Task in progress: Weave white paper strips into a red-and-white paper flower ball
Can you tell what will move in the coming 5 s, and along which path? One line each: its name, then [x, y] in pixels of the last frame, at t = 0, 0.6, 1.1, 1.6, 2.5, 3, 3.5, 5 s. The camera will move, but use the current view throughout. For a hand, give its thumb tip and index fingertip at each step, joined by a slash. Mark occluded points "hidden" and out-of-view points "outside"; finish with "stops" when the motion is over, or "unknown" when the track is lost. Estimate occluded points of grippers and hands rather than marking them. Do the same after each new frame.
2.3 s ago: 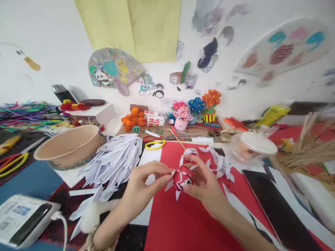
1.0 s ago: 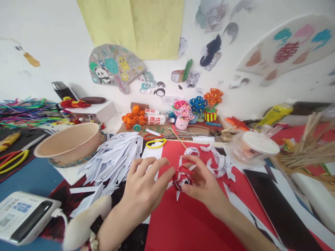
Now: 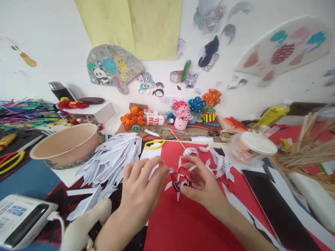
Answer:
red-and-white paper flower ball: [182, 180] [183, 179] [183, 179] [184, 178] [189, 184] [180, 183] [181, 181] [184, 185]
left hand: [163, 170]/[167, 170] [169, 177]/[174, 175] [170, 178]/[176, 175] [171, 178]/[176, 176] [179, 181]/[182, 178] [173, 171]/[170, 179] [170, 169]/[167, 177] [174, 173]/[166, 182]
right hand: [178, 188]/[181, 160] [184, 183]/[182, 159] [182, 187]/[183, 160] [185, 183]/[183, 159] [187, 167]/[180, 201] [199, 162]/[169, 170] [175, 190]/[173, 189] [176, 193]/[176, 191]

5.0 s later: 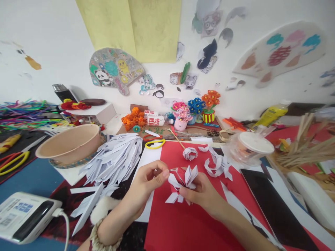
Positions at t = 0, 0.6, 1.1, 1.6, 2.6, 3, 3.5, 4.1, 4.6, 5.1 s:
red-and-white paper flower ball: [183, 183] [182, 184] [181, 184] [181, 176] [181, 177] [180, 173] [178, 169] [180, 173] [181, 175] [181, 172]
left hand: [173, 170]/[166, 179] [174, 171]/[166, 181] [172, 172]/[165, 182] [164, 167]/[163, 171] [176, 185]/[178, 182] [169, 177]/[174, 180] [171, 179]/[176, 181] [173, 191]/[180, 185] [176, 194]/[179, 187] [180, 193]/[183, 185]
right hand: [176, 190]/[175, 189] [175, 193]/[179, 195] [175, 194]/[177, 196] [173, 186]/[173, 168] [173, 189]/[172, 169] [177, 180]/[176, 161] [188, 175]/[181, 175] [191, 180]/[181, 182] [189, 187]/[183, 190] [192, 187]/[184, 191]

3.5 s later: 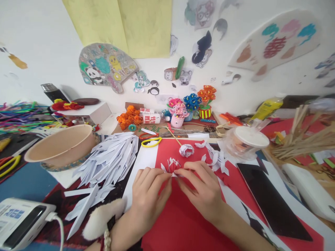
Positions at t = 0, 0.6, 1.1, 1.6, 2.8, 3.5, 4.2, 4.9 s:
red-and-white paper flower ball: [173, 167] [176, 171] [176, 173] [177, 170] [176, 169] [177, 172] [176, 174] [179, 180]
left hand: [166, 178]/[172, 179] [168, 190]/[175, 183] [172, 192]/[176, 185] [176, 191]/[178, 182] [164, 174]/[167, 172] [173, 166]/[172, 175] [175, 167]/[171, 178] [179, 169]/[173, 178]
right hand: [183, 172]/[176, 173] [186, 178]/[177, 180] [185, 184]/[179, 187] [187, 184]/[180, 188] [189, 183]/[183, 189] [192, 171]/[191, 177] [188, 174]/[187, 172] [173, 192]/[173, 172]

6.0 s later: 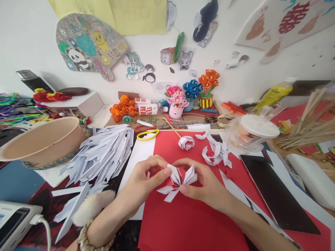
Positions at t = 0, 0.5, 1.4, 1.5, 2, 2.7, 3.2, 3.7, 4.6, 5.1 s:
red-and-white paper flower ball: [179, 178] [180, 172] [176, 171] [177, 172] [175, 179] [176, 173] [177, 175] [178, 179] [178, 180] [177, 185]
left hand: [175, 169]/[170, 178] [180, 174]/[176, 179] unknown
right hand: [175, 187]/[174, 167] [178, 176]/[181, 178] [194, 177]/[187, 185] [196, 178]/[187, 188] [188, 182]/[180, 192] [174, 197]/[169, 159] [176, 182]/[169, 168] [171, 195]/[167, 169] [173, 195]/[167, 168] [171, 205]/[166, 183]

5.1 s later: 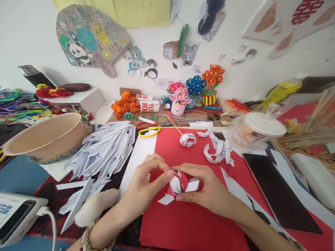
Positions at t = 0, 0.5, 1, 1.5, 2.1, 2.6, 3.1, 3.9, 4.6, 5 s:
red-and-white paper flower ball: [178, 182] [179, 171] [175, 171] [176, 172] [174, 164] [173, 164] [174, 163] [174, 163] [176, 165] [177, 164]
left hand: [175, 169]/[170, 182] [168, 167]/[166, 168] [177, 176]/[180, 171] [173, 175]/[182, 175] [174, 190]/[180, 180] [173, 186]/[177, 179] [175, 189]/[180, 180] [177, 191]/[179, 183] [174, 186]/[179, 180] [175, 184]/[179, 178]
right hand: [172, 202]/[167, 179] [175, 180]/[174, 159] [176, 180]/[178, 157] [184, 172]/[181, 171] [186, 174]/[185, 186] [185, 175]/[182, 176] [186, 174]/[184, 182] [186, 176]/[184, 184] [189, 178]/[186, 188] [192, 177]/[186, 185]

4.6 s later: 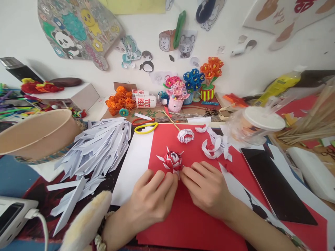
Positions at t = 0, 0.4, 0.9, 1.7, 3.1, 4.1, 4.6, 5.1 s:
red-and-white paper flower ball: [173, 162] [174, 161] [174, 162] [178, 161] [179, 165] [184, 167] [184, 177] [183, 171]
left hand: [171, 184]/[176, 177] [172, 181]/[176, 176] [177, 189]/[176, 185] [175, 169]/[177, 170] [176, 165]/[179, 170] [179, 173]/[178, 172] [179, 173]/[175, 177] [168, 163]/[169, 163]
right hand: [186, 175]/[184, 185] [189, 173]/[183, 182] [191, 172]/[183, 179] [190, 165]/[185, 173] [182, 162]/[187, 172] [173, 178]/[171, 157] [176, 180]/[165, 170] [175, 185]/[173, 151]

